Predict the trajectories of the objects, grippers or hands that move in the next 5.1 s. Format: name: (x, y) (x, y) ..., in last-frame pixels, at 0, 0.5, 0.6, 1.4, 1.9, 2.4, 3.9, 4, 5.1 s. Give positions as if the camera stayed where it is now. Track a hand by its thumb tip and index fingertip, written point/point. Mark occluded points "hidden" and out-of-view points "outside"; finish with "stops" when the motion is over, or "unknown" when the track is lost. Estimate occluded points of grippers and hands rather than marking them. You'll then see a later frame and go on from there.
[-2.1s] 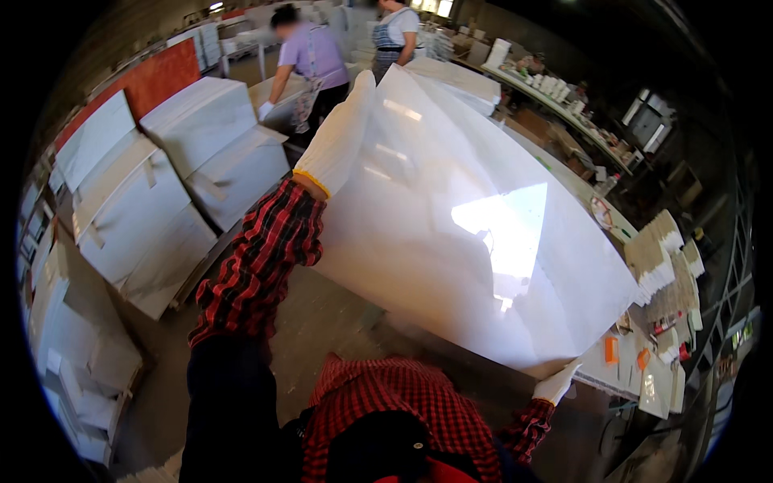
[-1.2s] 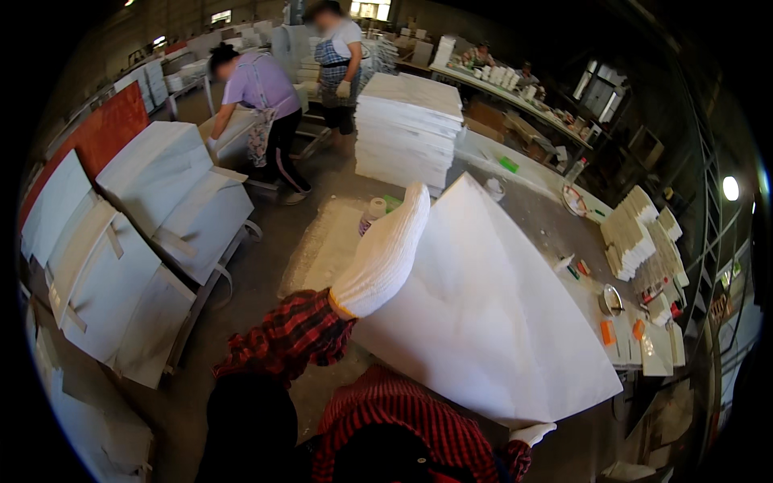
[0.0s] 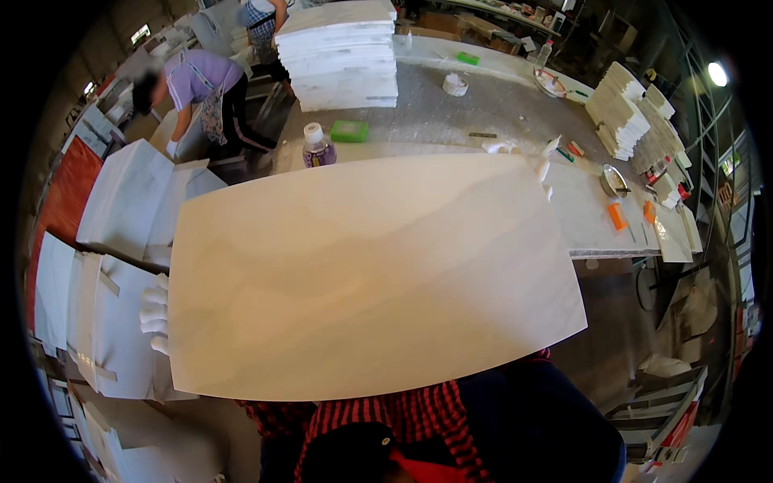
large white marble tile: (368, 278) (383, 280) (394, 282) (421, 272) (437, 275) (422, 260) (462, 235) (460, 237) (508, 229)
left hand: (281, 348)/(290, 357) (291, 307)/(292, 316) (302, 260)/(300, 269) (282, 182)/(273, 196) (289, 178)/(286, 193) (285, 191)/(288, 205) (248, 259)/(256, 253) (248, 262)/(256, 254) (331, 279)/(338, 280)
right hand: (520, 407)/(511, 397) (535, 390)/(525, 381) (545, 384)/(535, 376) (559, 265)/(545, 259) (566, 201)/(549, 190) (564, 189)/(550, 186) (564, 181)/(555, 183) (563, 184)/(554, 185) (569, 162)/(565, 166)

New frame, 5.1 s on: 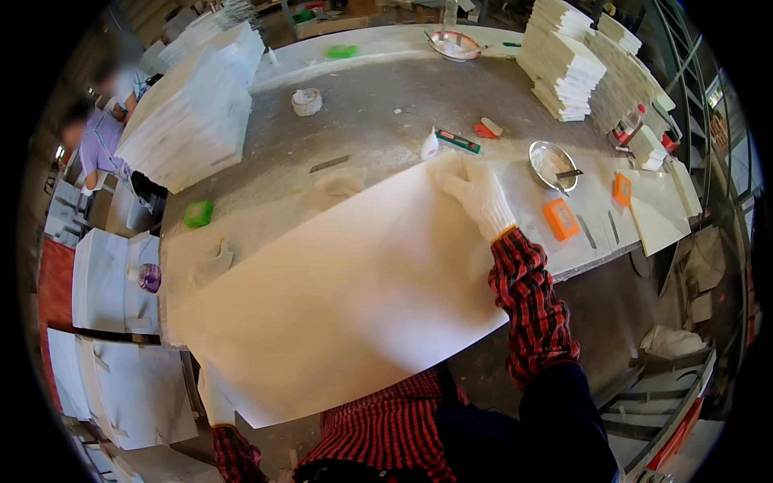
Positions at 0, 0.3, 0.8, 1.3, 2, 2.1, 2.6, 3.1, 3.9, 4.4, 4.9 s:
large white marble tile: (350, 296) (366, 306) (364, 303) (365, 316) (369, 310) (369, 309) (363, 310) (364, 306) (361, 304) (361, 306) (373, 311)
thin metal scraper blade: (587, 231) (587, 231) (587, 231) (587, 231) (587, 231) (584, 224) (583, 247) (533, 240) (455, 206) (457, 198) (565, 227)
left hand: (204, 363)/(215, 358) (225, 370)/(235, 365) (236, 369)/(243, 364) (234, 371)/(244, 366) (231, 369)/(243, 364) (231, 367)/(243, 362) (232, 367)/(244, 361) (234, 367)/(246, 362) (234, 366)/(247, 361) (234, 366)/(247, 363) (240, 369)/(253, 368)
right hand: (437, 176)/(445, 176) (443, 204)/(454, 205) (433, 206)/(451, 208) (477, 180)/(478, 194) (586, 235)/(592, 227) (585, 235)/(588, 226) (584, 266)/(587, 258) (535, 263)/(531, 259) (447, 229)/(458, 206) (452, 222)/(462, 200) (562, 241)/(569, 225)

